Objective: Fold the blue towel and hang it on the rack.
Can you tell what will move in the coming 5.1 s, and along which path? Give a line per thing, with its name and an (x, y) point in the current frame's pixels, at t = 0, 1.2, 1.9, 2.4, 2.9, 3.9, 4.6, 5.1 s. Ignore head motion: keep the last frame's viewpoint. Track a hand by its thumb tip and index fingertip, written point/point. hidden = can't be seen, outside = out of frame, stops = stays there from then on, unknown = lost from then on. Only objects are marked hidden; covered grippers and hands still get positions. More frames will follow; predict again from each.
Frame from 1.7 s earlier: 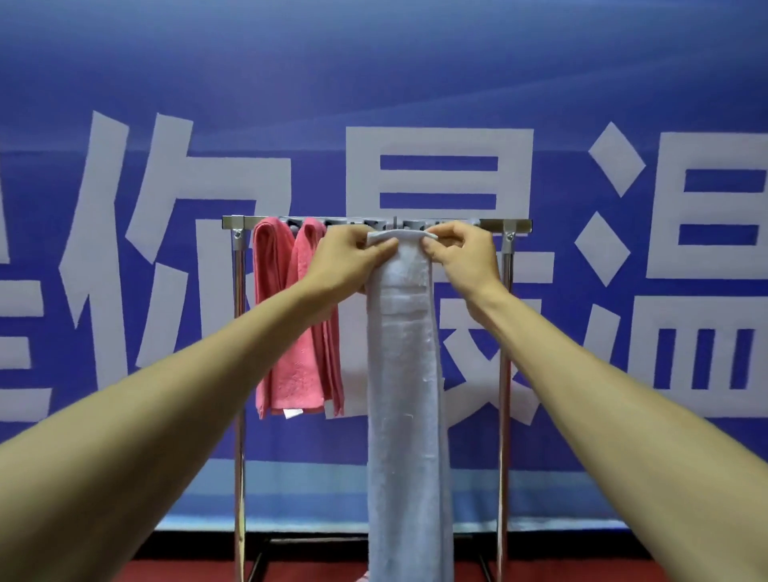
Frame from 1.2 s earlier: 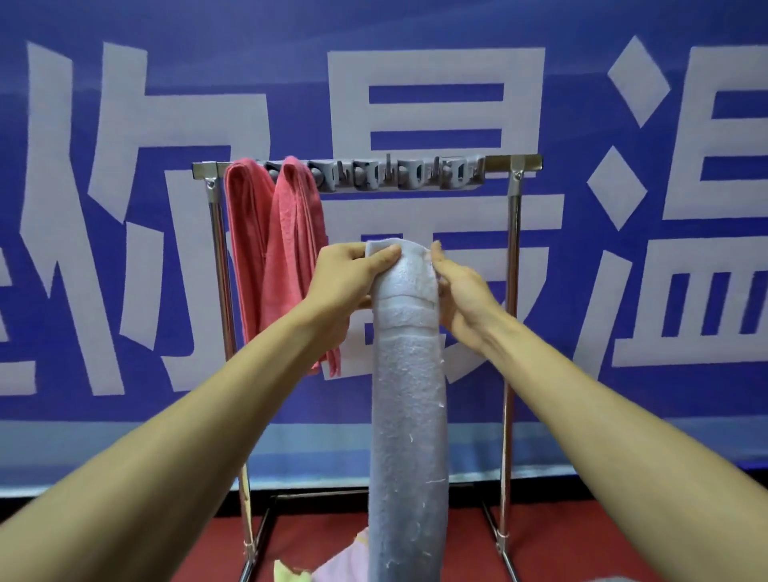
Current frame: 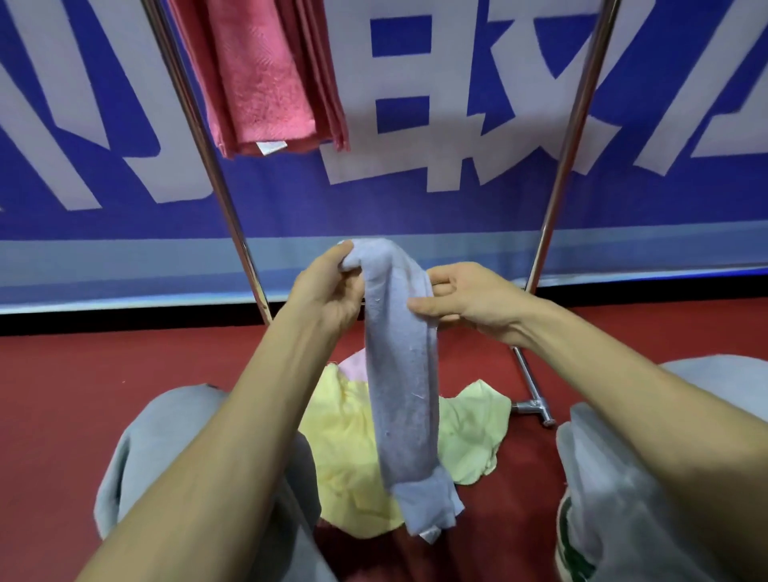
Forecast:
light blue towel: (403, 384) (420, 343) (405, 340) (451, 337) (412, 350) (447, 367) (419, 179) (375, 88)
left hand: (355, 244)/(363, 247) (399, 244)/(412, 258) (346, 250)/(345, 256) (440, 303)/(448, 306) (404, 261)/(417, 273) (428, 275)/(445, 275) (402, 90)/(422, 92) outside
right hand: (408, 308)/(406, 307) (452, 231)/(411, 271) (417, 293)/(413, 290) (455, 252)/(451, 247) (452, 250)/(419, 290) (474, 259)/(495, 292) (439, 93)/(441, 115) outside

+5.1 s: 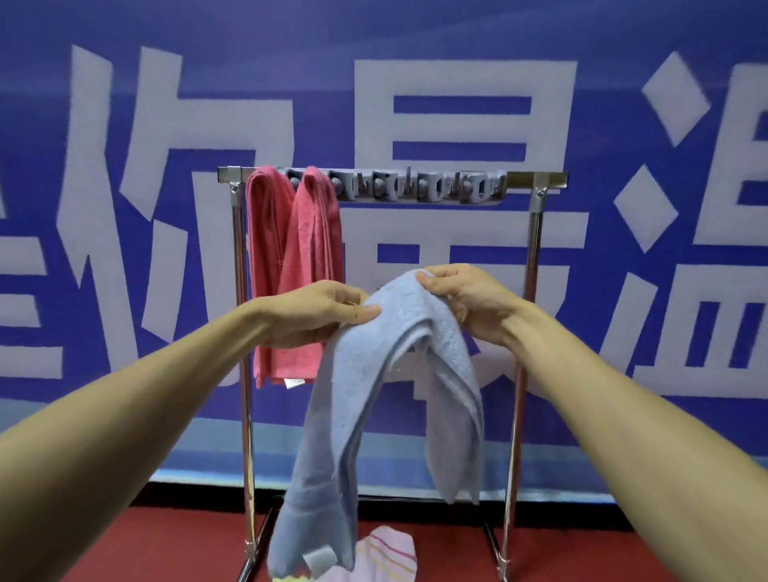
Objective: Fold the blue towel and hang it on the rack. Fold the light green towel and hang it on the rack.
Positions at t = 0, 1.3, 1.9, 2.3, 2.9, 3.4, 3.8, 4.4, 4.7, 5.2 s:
light blue towel: (366, 360) (356, 260) (357, 338) stops
light green towel: outside outside outside outside outside outside (399, 577) (398, 580) (405, 566) (399, 565)
left hand: (384, 313)/(375, 327) (337, 183)/(340, 191) (380, 351)/(390, 338) (391, 524)/(400, 515) outside outside (390, 519)/(401, 497) (397, 501)/(394, 506) (395, 506)/(389, 514) (348, 441)/(356, 459)
right hand: (413, 278)/(399, 289) (377, 196)/(379, 208) (413, 352)/(414, 337) (440, 512)/(437, 507) outside outside (417, 536)/(409, 541) (406, 461)/(394, 462) (424, 444)/(419, 440) (446, 462)/(448, 468)

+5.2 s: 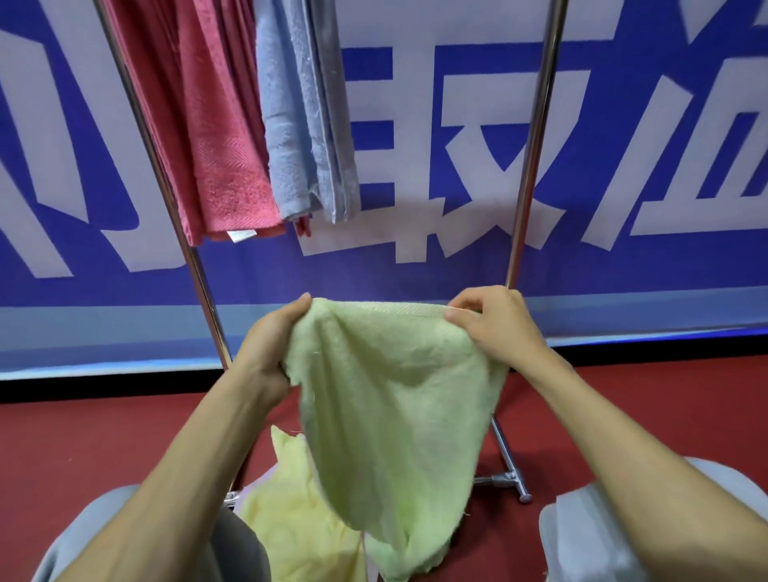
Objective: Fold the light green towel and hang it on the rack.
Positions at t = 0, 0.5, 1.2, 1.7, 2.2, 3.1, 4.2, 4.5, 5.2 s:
light green towel: (396, 420) (375, 443) (374, 470) (397, 479) (402, 446) (380, 246) (365, 283) (375, 413) (374, 481)
left hand: (320, 297)/(332, 316) (329, 328)/(343, 328) (367, 346)/(374, 356) (383, 407)/(398, 393) (360, 358)/(354, 357) outside (281, 62)/(282, 70) (325, 284)/(326, 294) (364, 345)/(357, 333)
right hand: (443, 311)/(445, 318) (420, 344)/(417, 352) (381, 380)/(374, 363) (414, 352)/(393, 362) (451, 330)/(442, 331) outside (449, 105)/(445, 129) (433, 279)/(435, 289) (395, 343)/(389, 347)

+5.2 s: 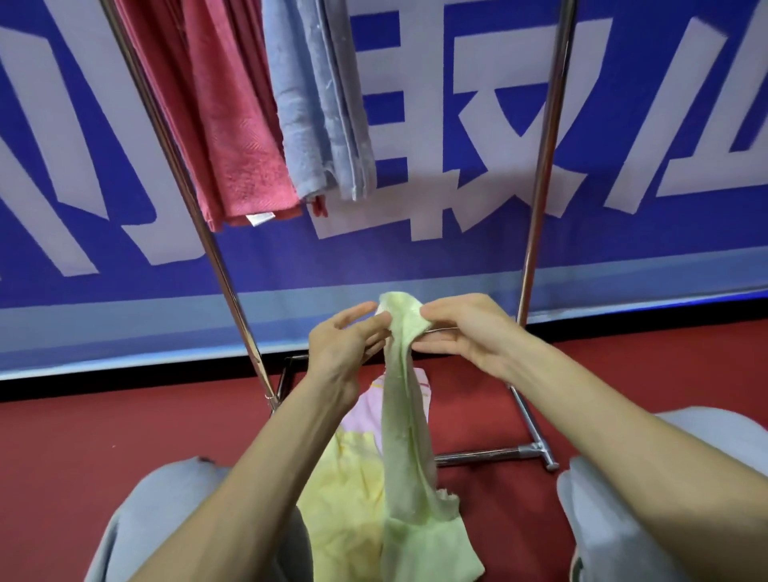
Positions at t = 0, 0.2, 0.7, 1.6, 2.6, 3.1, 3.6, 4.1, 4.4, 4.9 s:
light green towel: (410, 450) (415, 447) (423, 450) (432, 442) (420, 71) (473, 122) (419, 270) (441, 386) (446, 382) (410, 394)
left hand: (390, 320)/(382, 309) (397, 322)/(394, 317) (408, 334)/(387, 298) (411, 322)/(408, 331) outside outside (309, 45)/(331, 62) (409, 303)/(415, 324) (433, 323)/(426, 343) (382, 287)/(381, 304)
right hand: (421, 317)/(414, 322) (418, 321)/(411, 327) (410, 313)/(409, 327) (442, 316)/(435, 313) outside outside (429, 93)/(430, 105) (433, 279)/(429, 284) (455, 271)/(453, 281) (432, 287)/(394, 331)

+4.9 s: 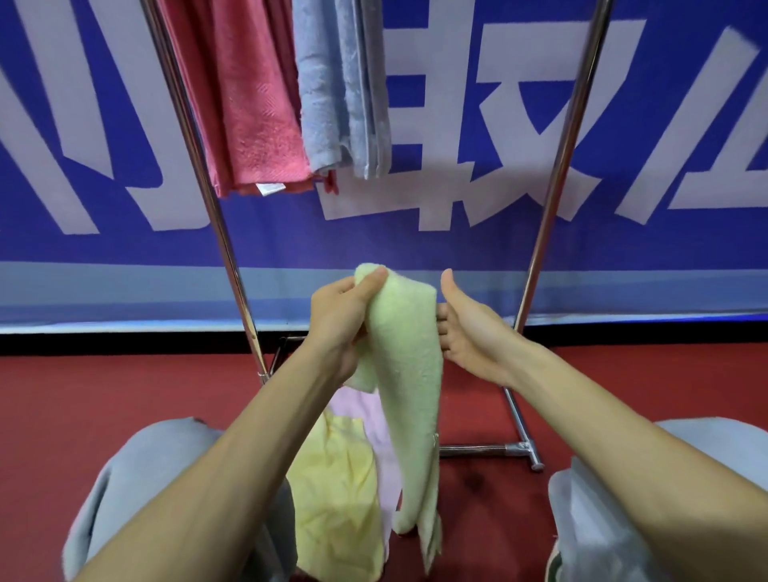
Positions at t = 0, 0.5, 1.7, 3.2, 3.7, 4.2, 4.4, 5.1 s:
light green towel: (408, 378) (403, 372) (398, 399) (457, 366) (408, 367) (402, 381) (395, 362) (470, 58)
left hand: (389, 268)/(386, 286) (349, 264)/(349, 287) (396, 277)/(384, 293) (426, 343)/(429, 340) (401, 292)/(405, 302) (389, 277)/(394, 285) (408, 261)/(407, 273) outside
right hand: (439, 274)/(396, 316) (416, 326)/(424, 321) (419, 308)/(422, 297) (434, 280)/(434, 257) (431, 301)/(468, 231) (430, 295)/(433, 279) (450, 265)/(448, 254) outside

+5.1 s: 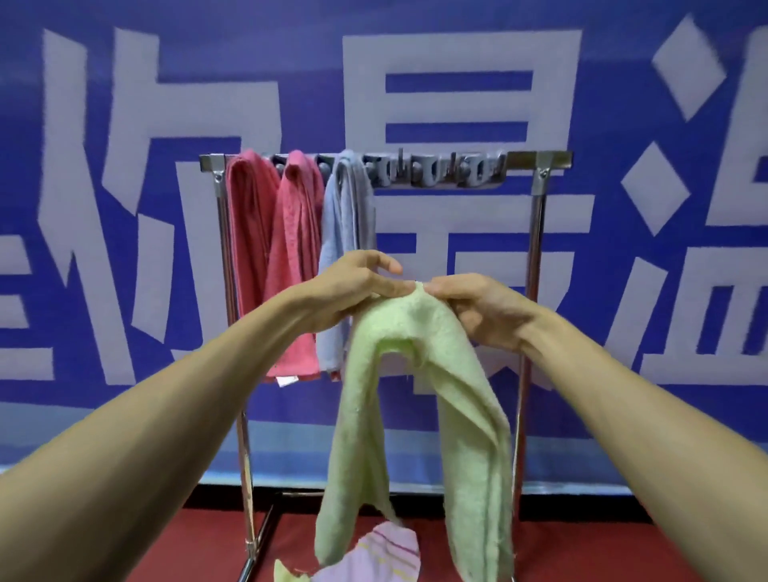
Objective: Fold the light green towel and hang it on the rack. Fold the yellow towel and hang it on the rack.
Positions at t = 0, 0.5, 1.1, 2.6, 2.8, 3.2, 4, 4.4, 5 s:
light green towel: (420, 336) (422, 333) (414, 230) (398, 255) stops
yellow towel: (288, 572) (288, 572) (288, 572) (288, 572) (288, 572) (288, 572) outside outside (367, 581)
left hand: (414, 288)/(405, 277) (411, 260)/(421, 258) (401, 118)/(402, 131) (393, 431)/(404, 428) (382, 524)/(392, 524) outside outside outside (347, 473)/(346, 481)
right hand: (419, 286)/(409, 305) (450, 209)/(435, 207) (420, 120)/(421, 122) (437, 405)/(432, 409) (435, 500)/(431, 503) outside outside outside (372, 530)/(380, 536)

